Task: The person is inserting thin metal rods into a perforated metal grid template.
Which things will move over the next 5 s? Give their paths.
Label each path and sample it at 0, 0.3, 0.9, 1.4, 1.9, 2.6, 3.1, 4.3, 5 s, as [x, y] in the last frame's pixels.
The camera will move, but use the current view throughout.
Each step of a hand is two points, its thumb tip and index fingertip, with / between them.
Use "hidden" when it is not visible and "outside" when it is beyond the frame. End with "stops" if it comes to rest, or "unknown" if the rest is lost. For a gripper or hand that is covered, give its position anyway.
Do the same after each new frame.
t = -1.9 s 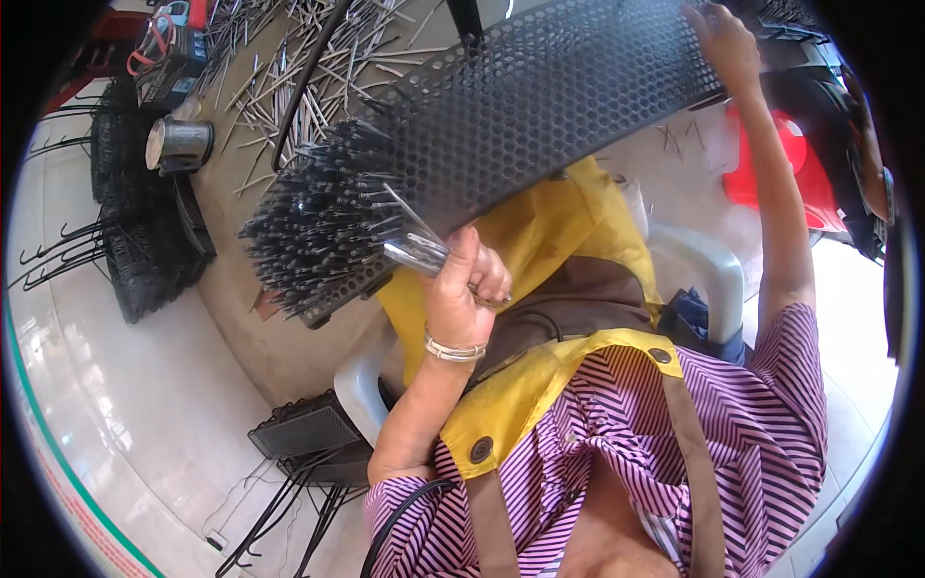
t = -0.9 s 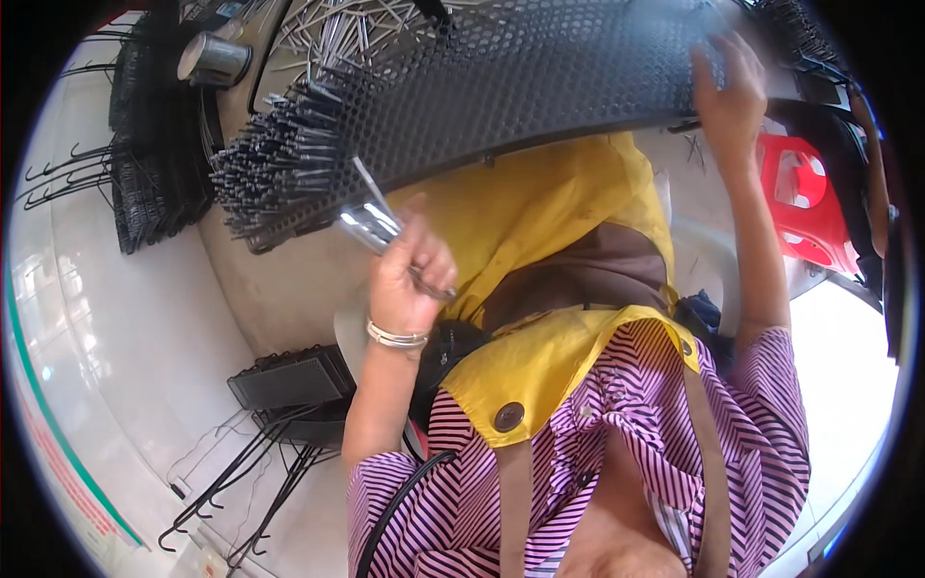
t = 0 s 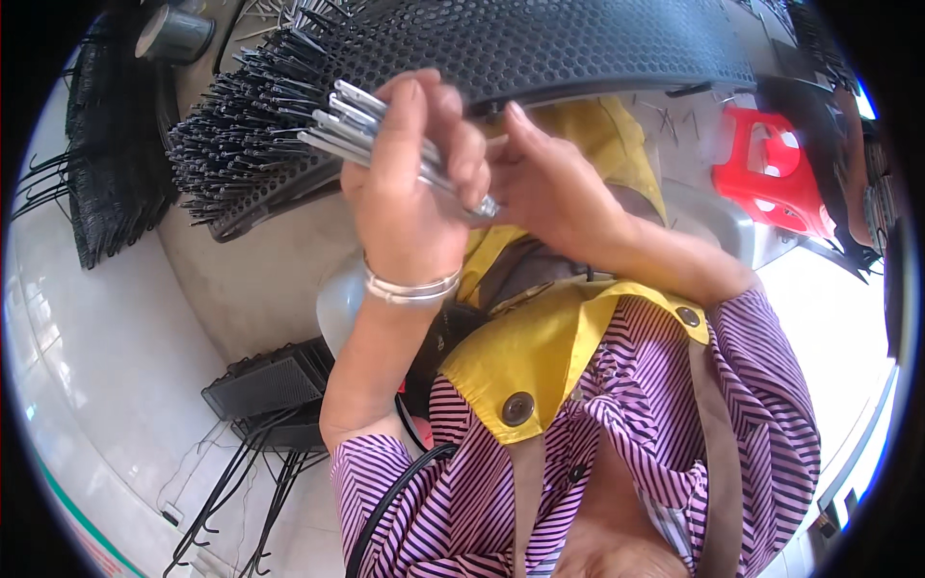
bundle of thin metal rods: [390, 144] [452, 166] [457, 192] [447, 202] [456, 201] [466, 197] [476, 203] [475, 197] [468, 181]
small bunch of metal rods: hidden hidden hidden [513, 170] [524, 151] outside outside outside outside
left hand: [414, 95]/[440, 87] [518, 150]/[515, 134] [482, 187]/[514, 191] [494, 195]/[514, 192] [509, 196]/[522, 192] [492, 203]/[509, 195] [504, 214]/[521, 207] [500, 200]/[519, 204] [491, 186]/[505, 185]
right hand: [516, 105]/[465, 152] [505, 98]/[464, 138] [470, 146]/[463, 147] [501, 150]/[511, 142] [512, 138]/[518, 131] outside outside outside outside

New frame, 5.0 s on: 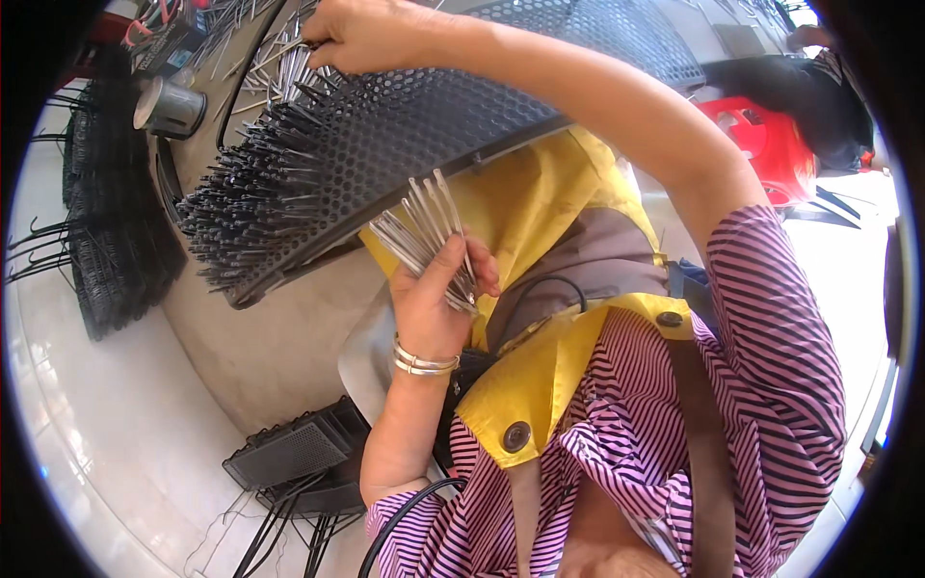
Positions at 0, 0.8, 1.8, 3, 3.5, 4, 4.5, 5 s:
bundle of thin metal rods: [431, 238] [415, 256] [420, 257] [420, 255] [416, 250] [426, 261] [410, 263] [412, 264]
small bunch of metal rods: hidden [437, 214] [318, 78] [274, 94] hidden hidden hidden hidden
small bunch of metal rods: hidden hidden hidden hidden hidden [443, 228] [402, 49] [374, 46]
left hand: [451, 240]/[465, 237] [444, 245]/[456, 232] [445, 248]/[460, 238] [445, 246]/[459, 236] [441, 245]/[458, 232] [459, 251]/[484, 237] [428, 243]/[461, 229] unknown
right hand: [310, 58]/[318, 49] [423, 215]/[431, 204] [308, 67]/[314, 53] [285, 94]/[277, 84] [303, 91]/[311, 83] [436, 227]/[443, 222] outside/[421, 2] [378, 18]/[379, 13]

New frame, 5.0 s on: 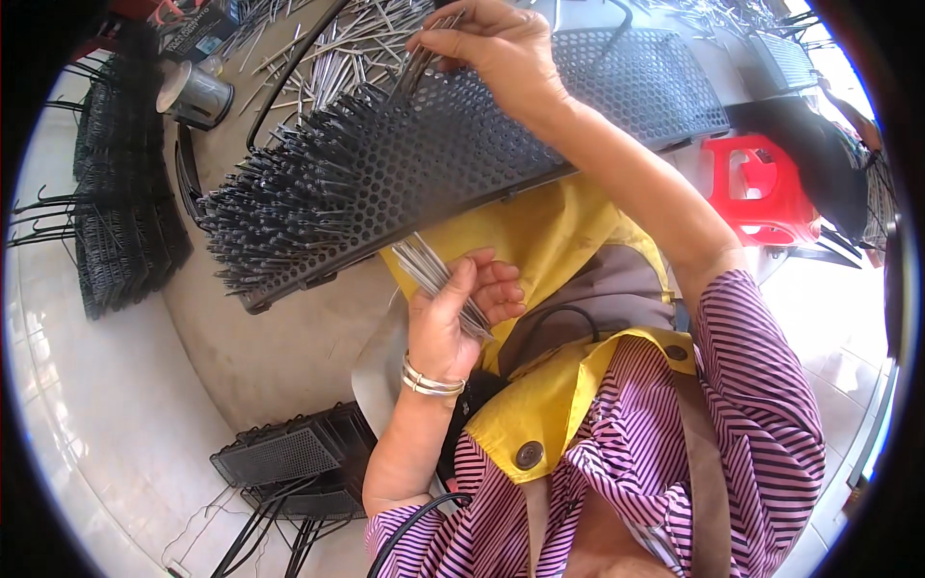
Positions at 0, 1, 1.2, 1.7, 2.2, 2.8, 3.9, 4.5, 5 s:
bundle of thin metal rods: [436, 280] [438, 282] [439, 282] [449, 284] [423, 282] hidden [445, 285] [457, 291] [454, 278]
small bunch of metal rods: [422, 61] [369, 72] [349, 84] hidden hidden hidden hidden hidden hidden
small bunch of metal rods: hidden hidden hidden hidden [465, 142] [378, 79] [311, 102] hidden hidden
right hand: [430, 33]/[431, 28] [370, 59]/[367, 55] [369, 76]/[366, 71] [446, 270]/[452, 253] [468, 81]/[476, 93] [377, 54]/[386, 41] [335, 88]/[335, 84] [433, 265]/[444, 246] [460, 232]/[457, 220]

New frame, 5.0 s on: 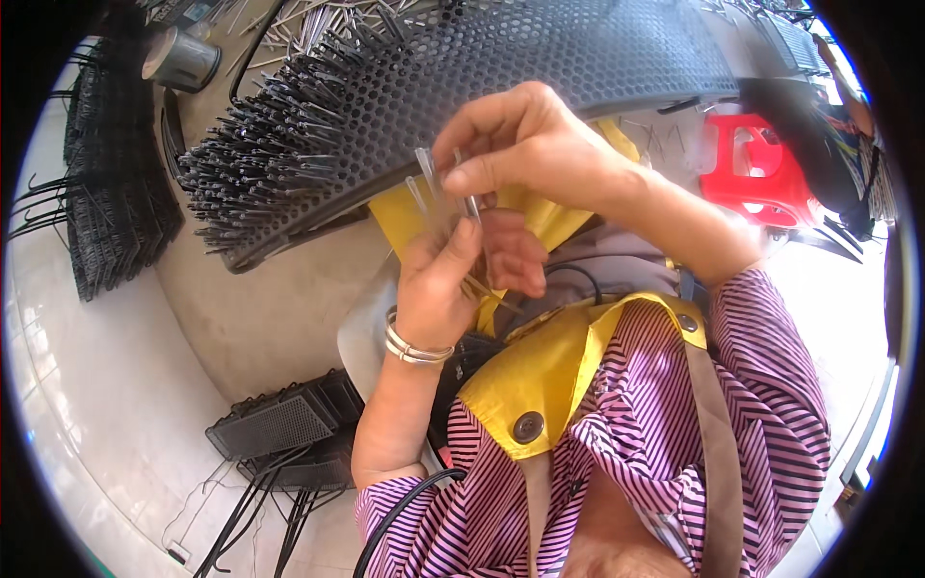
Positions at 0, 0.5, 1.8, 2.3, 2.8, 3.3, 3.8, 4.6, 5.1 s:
bundle of thin metal rods: [448, 231] [447, 246] hidden [445, 248] [444, 253] [440, 243] [447, 251] [444, 251] [448, 245]
small bunch of metal rods: [468, 195] [443, 26] [309, 38] [332, 49] hidden hidden hidden hidden hidden
small bunch of metal rods: hidden hidden hidden hidden hidden [442, 116] [388, 39] [324, 51] hidden
left hand: [463, 216]/[513, 212] [432, 210]/[491, 208] unknown
right hand: [454, 180]/[451, 169] outside [341, 19]/[348, 16] [369, 41]/[370, 35] [393, 133]/[404, 111] [436, 54]/[439, 70] outside [333, 48]/[357, 45] [332, 57]/[367, 50]

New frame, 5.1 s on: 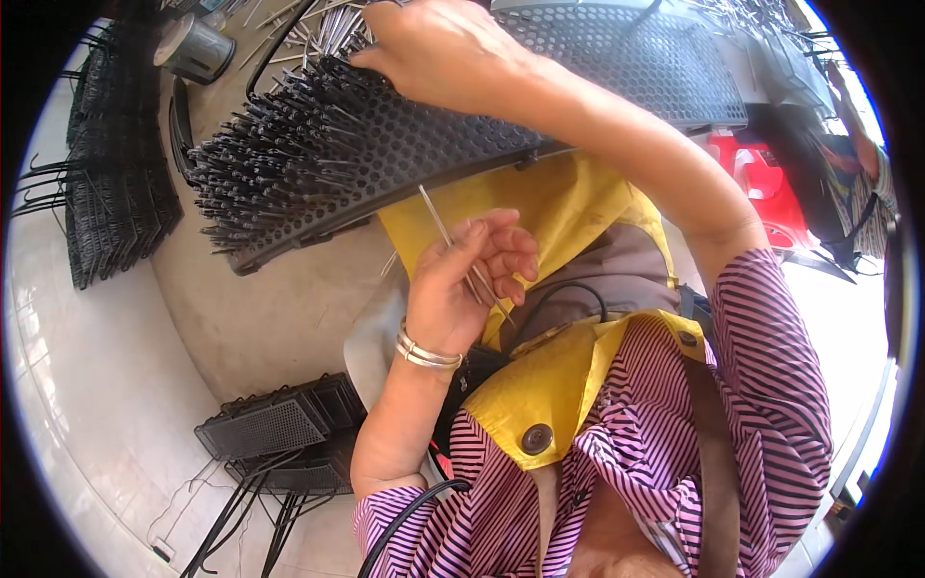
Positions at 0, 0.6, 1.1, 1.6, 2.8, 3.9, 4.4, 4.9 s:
bundle of thin metal rods: [462, 256] [479, 268] [494, 292] [493, 296] [488, 285] hidden hidden hidden
thin metal rod: hidden [465, 239] [467, 63] [433, 29] [399, 32] [390, 44] [395, 37] [389, 42]
left hand: [469, 225]/[510, 215] [493, 234]/[527, 235] [484, 233]/[519, 220] [477, 233]/[510, 219] [451, 215]/[505, 212] unknown
right hand: [361, 59]/[394, 56] [460, 219]/[454, 202] [505, 14]/[513, 12] outside [411, 12]/[429, 6] [402, 19]/[413, 12] [407, 7]/[418, 1] [403, 17]/[412, 6]

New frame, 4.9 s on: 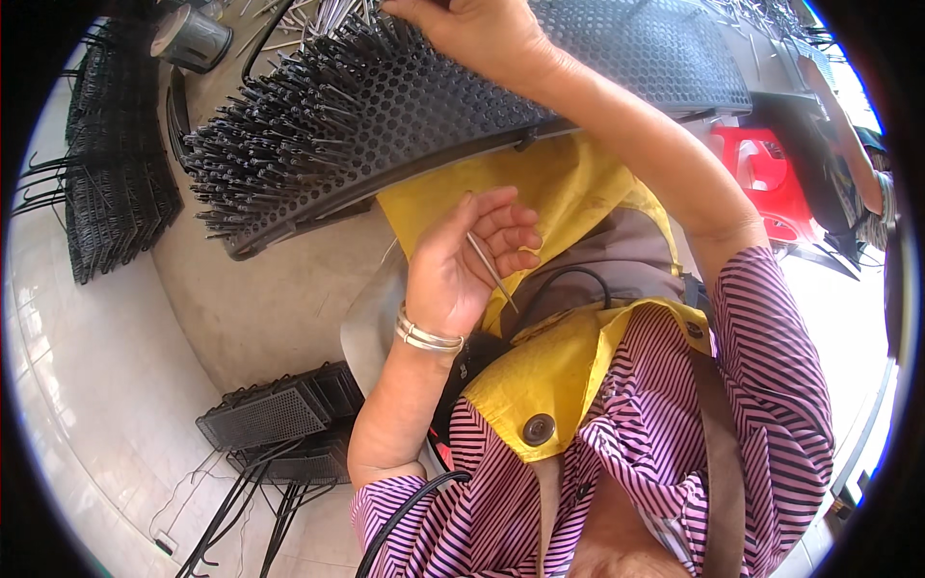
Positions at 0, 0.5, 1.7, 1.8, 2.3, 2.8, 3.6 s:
bundle of thin metal rods: hidden [491, 274] [491, 272] [491, 272] [480, 261] [499, 254] [424, 9]
right hand: outside [407, 4]/outside outside outside [409, 67]/[433, 45] [473, 219]/[466, 203] outside

